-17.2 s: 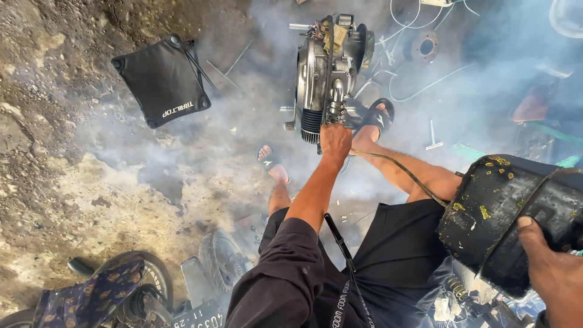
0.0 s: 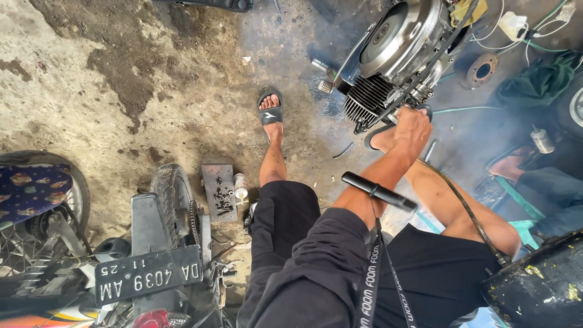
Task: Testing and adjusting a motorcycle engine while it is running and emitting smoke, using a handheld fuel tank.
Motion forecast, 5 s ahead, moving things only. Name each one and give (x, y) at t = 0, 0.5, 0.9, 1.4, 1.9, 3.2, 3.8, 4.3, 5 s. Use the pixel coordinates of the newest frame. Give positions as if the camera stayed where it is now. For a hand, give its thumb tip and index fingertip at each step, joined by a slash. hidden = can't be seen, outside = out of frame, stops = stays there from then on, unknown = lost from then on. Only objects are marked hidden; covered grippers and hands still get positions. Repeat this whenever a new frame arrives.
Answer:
black fuel tank with yellow paint flecks: hidden hidden hidden (578, 301) outside outside outside outside outside
left hand: (416, 125)/(415, 130) (414, 121)/(423, 131) (413, 121)/(421, 125) (398, 125)/(396, 133) (394, 120)/(389, 128) (391, 120)/(391, 118) (392, 128)/(398, 115) (390, 136)/(402, 116) (389, 118)/(385, 117)

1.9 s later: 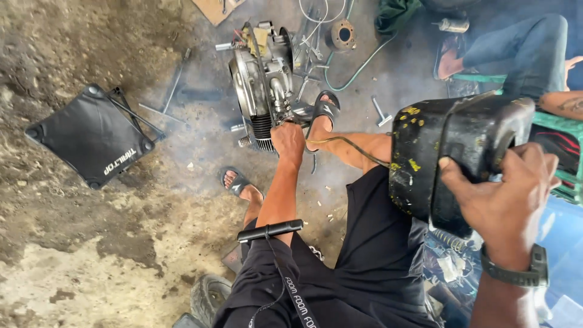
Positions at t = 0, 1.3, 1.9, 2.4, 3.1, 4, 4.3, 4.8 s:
black fuel tank with yellow paint flecks: (457, 159) (468, 141) (473, 136) (480, 128) (472, 139) (482, 151) (480, 156) (479, 157)
left hand: (293, 131)/(296, 137) (286, 136)/(286, 133) (289, 140)/(288, 128) (290, 147)/(289, 127) (285, 134)/(285, 134) stops
right hand: (445, 166)/(492, 178) (429, 156)/(473, 168) (434, 152)/(480, 169) (436, 139)/(478, 157) (437, 157)/(484, 170) (450, 169)/(497, 185) (449, 175)/(498, 184) (448, 174)/(496, 187)

